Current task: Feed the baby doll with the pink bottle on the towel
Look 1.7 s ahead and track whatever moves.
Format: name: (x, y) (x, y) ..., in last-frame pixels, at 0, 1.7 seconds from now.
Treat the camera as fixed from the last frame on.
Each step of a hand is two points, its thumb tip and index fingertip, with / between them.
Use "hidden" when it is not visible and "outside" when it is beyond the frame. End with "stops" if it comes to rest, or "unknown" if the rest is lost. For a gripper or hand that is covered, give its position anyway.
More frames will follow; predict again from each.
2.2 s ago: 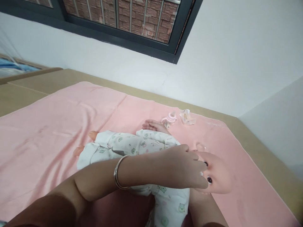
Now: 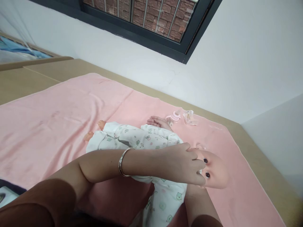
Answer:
small white tissue: (201, 172) (147, 107)
left hand: (195, 169)/(194, 171) (147, 113)/(148, 108)

